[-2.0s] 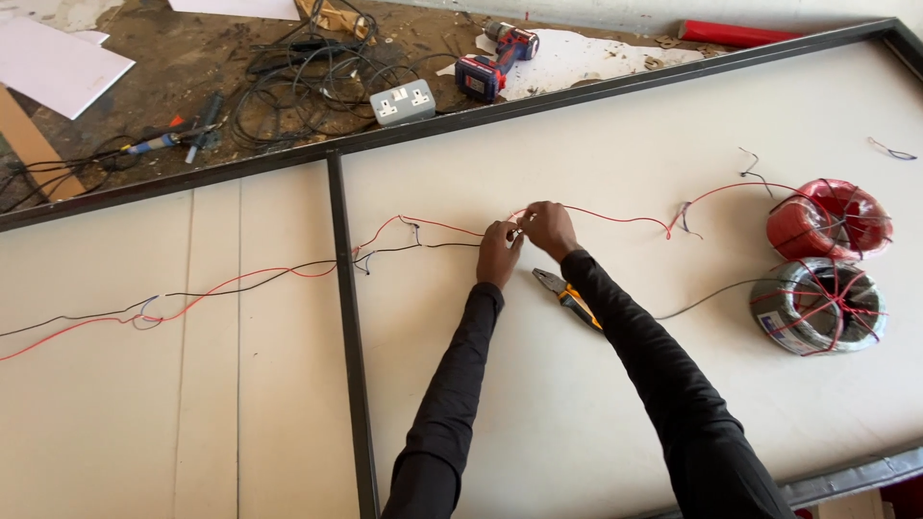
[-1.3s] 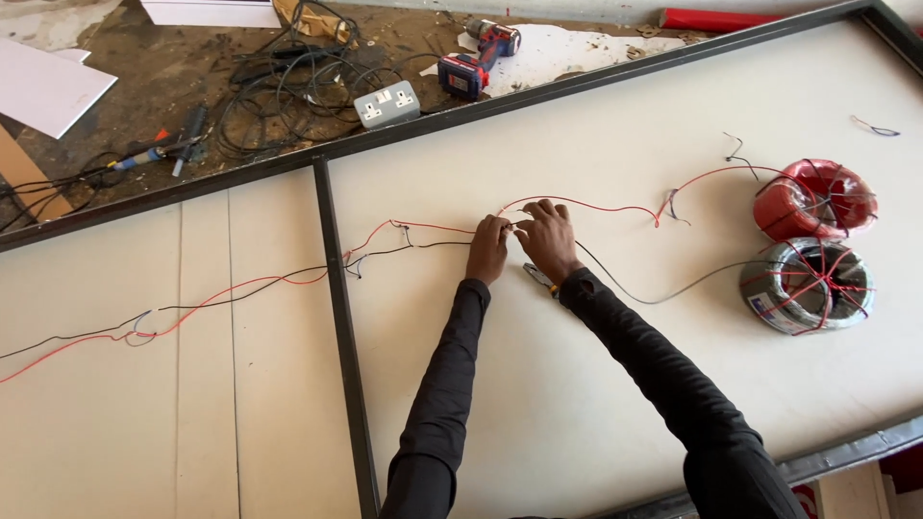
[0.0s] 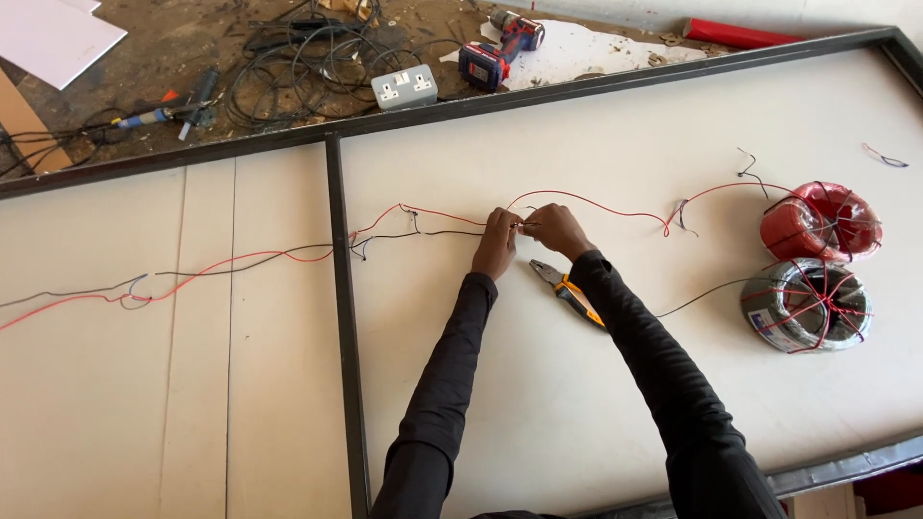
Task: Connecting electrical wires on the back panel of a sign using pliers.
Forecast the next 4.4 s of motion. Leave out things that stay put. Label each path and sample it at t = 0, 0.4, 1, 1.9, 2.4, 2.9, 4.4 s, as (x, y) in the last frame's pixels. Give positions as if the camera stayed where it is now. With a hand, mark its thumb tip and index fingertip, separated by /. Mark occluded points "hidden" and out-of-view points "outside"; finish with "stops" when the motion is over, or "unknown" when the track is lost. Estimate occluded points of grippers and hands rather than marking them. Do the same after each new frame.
left hand: (516, 230)/(521, 223) (514, 225)/(519, 220) (517, 227)/(516, 223) (508, 235)/(516, 210) (495, 224)/(500, 207) (501, 209)/(506, 206) (517, 206)/(512, 197)
right hand: (519, 228)/(521, 230) (525, 224)/(523, 224) (529, 219)/(530, 221) (528, 227)/(523, 235) (527, 225)/(528, 224) (526, 205)/(531, 207) (522, 202)/(525, 204)

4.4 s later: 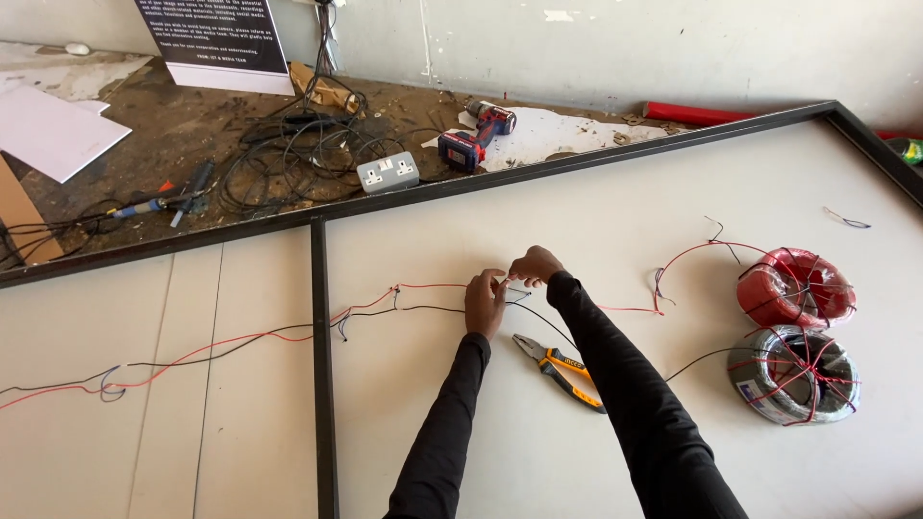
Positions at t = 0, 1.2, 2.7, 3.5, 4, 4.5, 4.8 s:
right hand: (513, 276)/(516, 278) (508, 271)/(513, 275) (505, 272)/(510, 272) (514, 292)/(515, 289) (504, 295)/(505, 298) (499, 271)/(500, 271) (509, 268)/(509, 269)

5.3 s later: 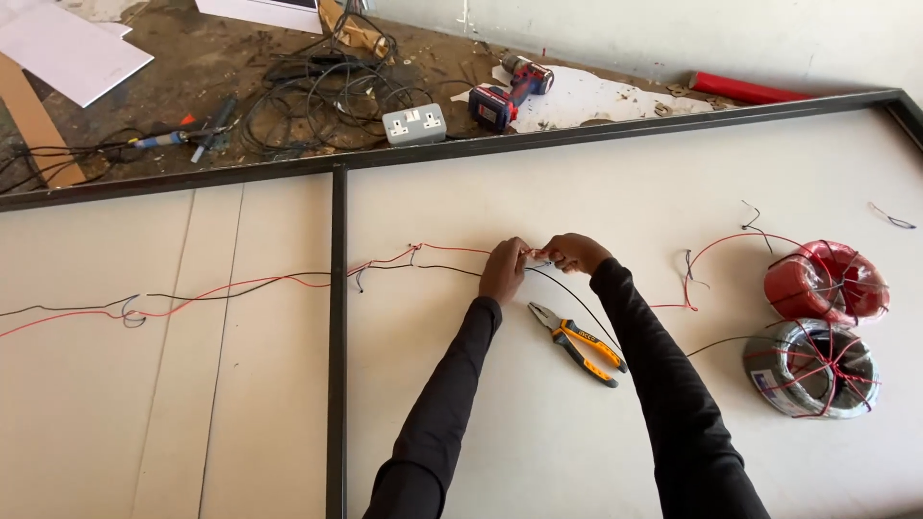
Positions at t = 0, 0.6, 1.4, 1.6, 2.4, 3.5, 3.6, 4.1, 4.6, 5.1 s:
long red wire: (534, 252) (529, 246) (535, 249) (529, 245) (523, 248) (526, 251) (527, 256) (557, 258) (560, 275) (614, 314)
long black wire: (534, 270) (534, 270) (534, 270) (534, 270) (534, 270) (534, 270) (534, 270) (534, 270) (547, 287) (564, 313)
left hand: (526, 257)/(528, 251) (526, 252)/(531, 249) (527, 255)/(528, 252) (525, 252)/(527, 248) (522, 254)/(524, 251) (518, 256)/(521, 255) (518, 255)/(520, 253) (523, 244)/(522, 242) (515, 253)/(517, 252) (553, 316)/(542, 283)
right hand: (542, 254)/(549, 254) (549, 251)/(531, 238) (542, 241)/(545, 254) (537, 240)/(536, 238) (529, 255)/(530, 247) (529, 253)/(529, 252) (529, 246)/(533, 258) (593, 307)/(606, 292) (596, 330)/(605, 319) (608, 365)/(618, 337)

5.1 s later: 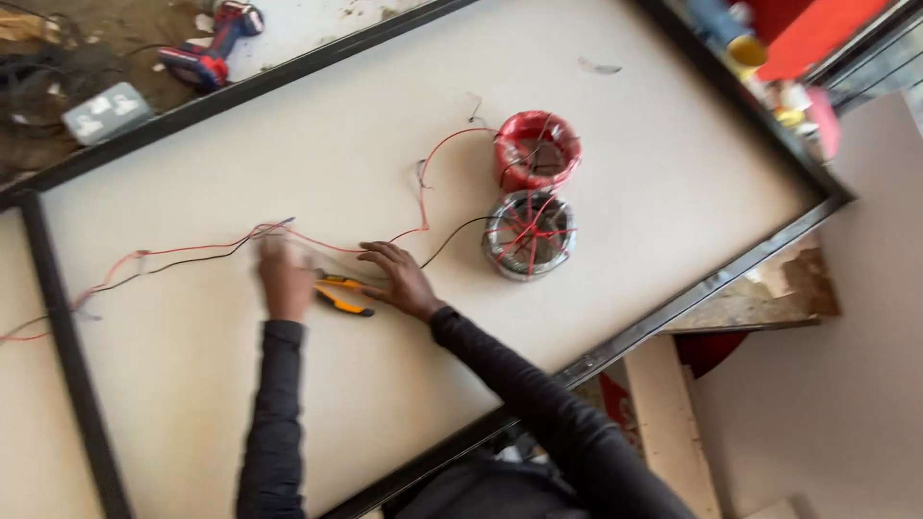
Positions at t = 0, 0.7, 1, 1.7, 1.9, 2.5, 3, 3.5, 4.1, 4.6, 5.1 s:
orange and black pliers: (335, 290) (335, 290) (335, 290) (335, 290) (335, 290) (322, 276) (436, 201) (434, 201) (437, 178) (424, 170) (417, 165)
red wire coil: (537, 150) (534, 146) (538, 142) (661, 82) (670, 72) (658, 76) stops
black wire coil in grey wrap: (529, 234) (529, 234) (534, 224) (627, 142) (611, 138) stops
long red wire: (325, 245) (386, 234) (396, 216) (409, 171) (406, 163) (399, 157) (399, 157) (406, 161) (399, 176) (391, 179) (391, 177)
long black wire: (325, 255) (379, 252) (386, 242) (408, 192) (405, 197) (410, 184) (410, 184) (412, 170) (407, 178) (399, 175) (398, 177)
left hand: (308, 262)/(283, 235) (417, 237)/(415, 231) (420, 221)/(421, 214) (418, 186)/(408, 169) (415, 202)/(399, 167) (351, 265)/(329, 293) (391, 176)/(398, 188) (391, 162)/(404, 158) (375, 190)/(387, 169) (365, 185)/(374, 166) (368, 188)/(371, 165)
right hand: (357, 290)/(357, 262) (515, 204)/(514, 154) (535, 195)/(525, 160) (635, 108)/(650, 83) (635, 99)/(647, 69) (393, 268)/(394, 262) (442, 221)/(439, 218) (421, 201)/(434, 197) (454, 194)/(456, 168) (439, 179)/(445, 175) (429, 179)/(444, 172)

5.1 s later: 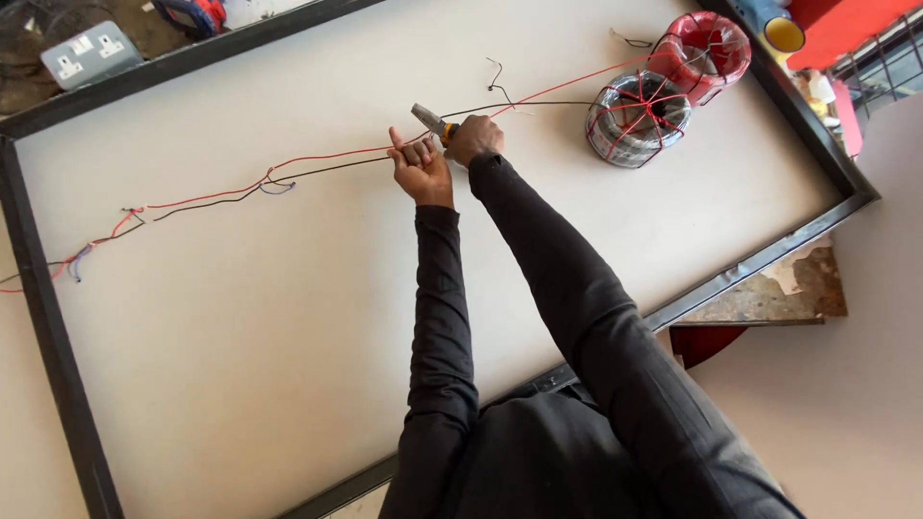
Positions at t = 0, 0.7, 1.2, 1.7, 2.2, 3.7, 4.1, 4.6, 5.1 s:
orange and black pliers: (443, 130) (466, 155) (453, 171) (449, 150) (438, 135) (448, 131) (428, 115) (442, 119) (492, 128)
long red wire: (415, 141) (426, 126) (418, 123) (418, 128) (414, 133) (413, 137) (406, 129) (419, 133) (435, 136)
long black wire: (421, 143) (424, 132) (417, 127) (419, 140) (416, 141) (417, 134) (406, 122) (416, 130) (433, 146)
left hand: (390, 152)/(394, 128) (419, 121)/(414, 122) (409, 103)/(420, 119) (407, 127)/(411, 125) (404, 129)/(419, 129) (376, 144)/(384, 115) (378, 143)/(376, 117) (383, 142)/(387, 117) (416, 133)/(411, 123)
right hand: (453, 147)/(468, 140) (462, 175)/(474, 178) (450, 183)/(461, 192) (447, 169)/(459, 177) (447, 152)/(458, 153) (454, 143)/(470, 143) (440, 124)/(456, 132) (442, 143)/(465, 132) (480, 150)/(507, 134)

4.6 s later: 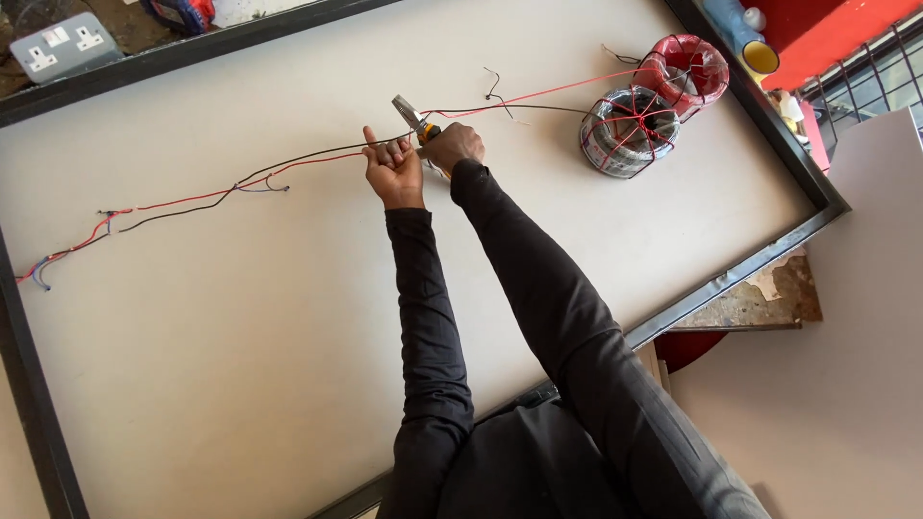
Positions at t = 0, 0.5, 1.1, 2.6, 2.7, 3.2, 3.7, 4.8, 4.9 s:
orange and black pliers: (424, 128) (474, 140) (546, 142) stops
long red wire: (401, 141) (417, 144) (455, 119) (455, 119) (455, 119) (455, 119) (435, 114) stops
long black wire: (397, 138) (414, 155) (447, 160) (436, 147) (437, 145) (441, 131) (437, 136) (416, 164) (419, 163)
left hand: (362, 149)/(367, 124) (396, 141)/(392, 131) (454, 159)/(445, 161) (440, 146)/(446, 149) (440, 148)/(446, 151) (429, 146)/(436, 156) (421, 132)/(418, 131) (401, 137)/(402, 137) (402, 135)/(402, 137)
right hand: (423, 152)/(446, 142) (462, 160)/(488, 145) (474, 162)/(476, 154) (445, 151)/(452, 153) (443, 151)/(451, 153) (467, 126)/(461, 139) (448, 132)/(454, 140) (436, 128)/(449, 137) (430, 133)/(435, 136)

